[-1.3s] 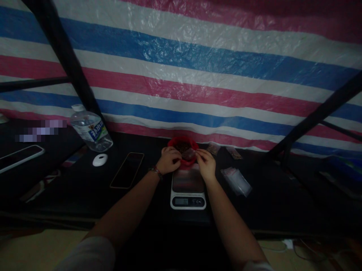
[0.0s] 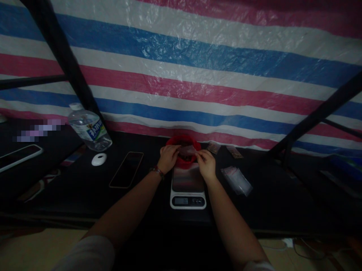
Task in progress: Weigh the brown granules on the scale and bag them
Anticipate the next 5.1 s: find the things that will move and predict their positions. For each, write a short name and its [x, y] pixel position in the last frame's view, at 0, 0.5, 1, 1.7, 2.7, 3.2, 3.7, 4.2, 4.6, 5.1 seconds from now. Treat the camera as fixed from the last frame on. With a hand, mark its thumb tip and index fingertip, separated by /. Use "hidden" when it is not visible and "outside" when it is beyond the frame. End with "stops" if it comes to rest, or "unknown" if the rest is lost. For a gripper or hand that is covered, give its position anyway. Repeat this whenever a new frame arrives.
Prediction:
small clear zip bag: [187, 151] [189, 152] [188, 151] [194, 160] [199, 169] [229, 173] hidden hidden hidden hidden
small clear zip bag of brown granules: [214, 148] [214, 148] [214, 148] [214, 148] [214, 148] [214, 148] [214, 148] [214, 141] [188, 147] [182, 155]
left hand: [178, 152]/[181, 146] [179, 153]/[181, 145] [180, 152]/[177, 141] [187, 161]/[187, 148] [196, 172]/[199, 159] [190, 166]/[194, 160] [174, 152]/[178, 149] [176, 153]/[180, 152] [180, 153]/[181, 148] [184, 158]/[185, 160]
right hand: [197, 154]/[195, 154] [198, 153]/[197, 154] [196, 153]/[198, 153] [201, 161]/[202, 159] [204, 176]/[202, 161] [230, 177]/[236, 168] [225, 156]/[229, 147] [217, 144]/[216, 144] [196, 145]/[194, 142] [185, 159]/[182, 154]

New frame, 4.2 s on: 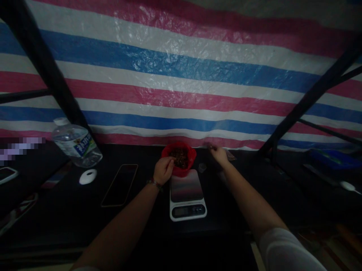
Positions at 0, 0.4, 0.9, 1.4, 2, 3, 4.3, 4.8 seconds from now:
small clear zip bag of brown granules: [208, 146] [184, 155] [179, 163] stops
left hand: [172, 162]/[176, 160] [177, 161]/[176, 156] [180, 166]/[182, 168] stops
right hand: [211, 149]/[210, 148] [191, 152]/[189, 149] [181, 167]/[178, 162] stops

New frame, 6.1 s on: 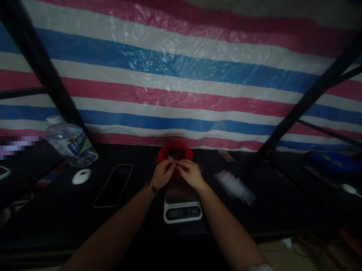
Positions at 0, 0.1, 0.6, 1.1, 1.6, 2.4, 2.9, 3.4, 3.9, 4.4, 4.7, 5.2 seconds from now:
right hand: [178, 167]/[174, 162] [178, 167]/[174, 162] [177, 167]/[174, 163] [178, 167]/[175, 164] [178, 167]/[174, 166] [178, 167]/[175, 166] [177, 168]/[174, 166] [179, 167]/[176, 168] [181, 166]/[179, 168] [179, 166]/[177, 167] stops

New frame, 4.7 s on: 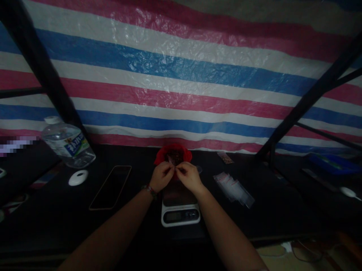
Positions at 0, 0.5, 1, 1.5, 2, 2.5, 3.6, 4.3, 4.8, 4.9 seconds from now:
left hand: [174, 169]/[174, 172] [174, 168]/[174, 173] [174, 168]/[174, 173] [174, 168]/[174, 172] [174, 168]/[174, 172] [174, 168]/[174, 171] [174, 169]/[174, 172] [166, 164]/[170, 166] stops
right hand: [178, 169]/[174, 170] [177, 169]/[174, 171] [177, 169]/[174, 171] [177, 169]/[174, 171] [177, 169]/[175, 171] [178, 169]/[176, 170] [178, 169]/[172, 165] [184, 163]/[184, 155] stops

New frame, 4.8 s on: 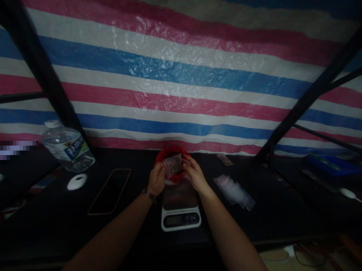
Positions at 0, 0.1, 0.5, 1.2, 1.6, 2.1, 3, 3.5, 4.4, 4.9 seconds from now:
small clear zip bag of brown granules: [173, 165] [173, 165] [176, 164] [178, 163] [180, 164] [179, 163] [179, 163] [178, 160] [192, 159] [239, 195]
left hand: [163, 168]/[168, 169] [164, 168]/[168, 170] [166, 166]/[168, 168] [173, 169]/[170, 156] [177, 172]/[173, 157] [176, 171]/[172, 156] [175, 170]/[171, 155] [170, 165]/[171, 162] [171, 167]/[171, 158] [171, 168]/[172, 161]
right hand: [184, 165]/[184, 155] [184, 165]/[183, 156] [184, 165]/[182, 162] [184, 165]/[183, 161] [187, 162]/[185, 163] [189, 159]/[188, 162] [188, 162]/[186, 163] [188, 160]/[186, 163] [204, 157]/[204, 150] [249, 199]/[248, 196]

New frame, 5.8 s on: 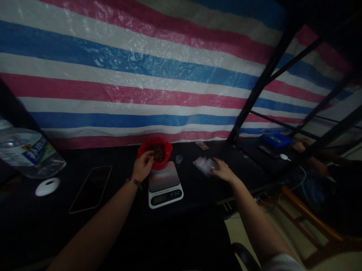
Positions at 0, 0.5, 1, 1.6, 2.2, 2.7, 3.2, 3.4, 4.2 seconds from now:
right hand: [212, 170]/[214, 158] [213, 169]/[214, 158] [215, 166]/[216, 157] [206, 167]/[207, 158] [214, 162]/[212, 153] [208, 164]/[210, 155] [215, 161]/[214, 154] [214, 163]/[217, 156] [211, 170]/[207, 157]

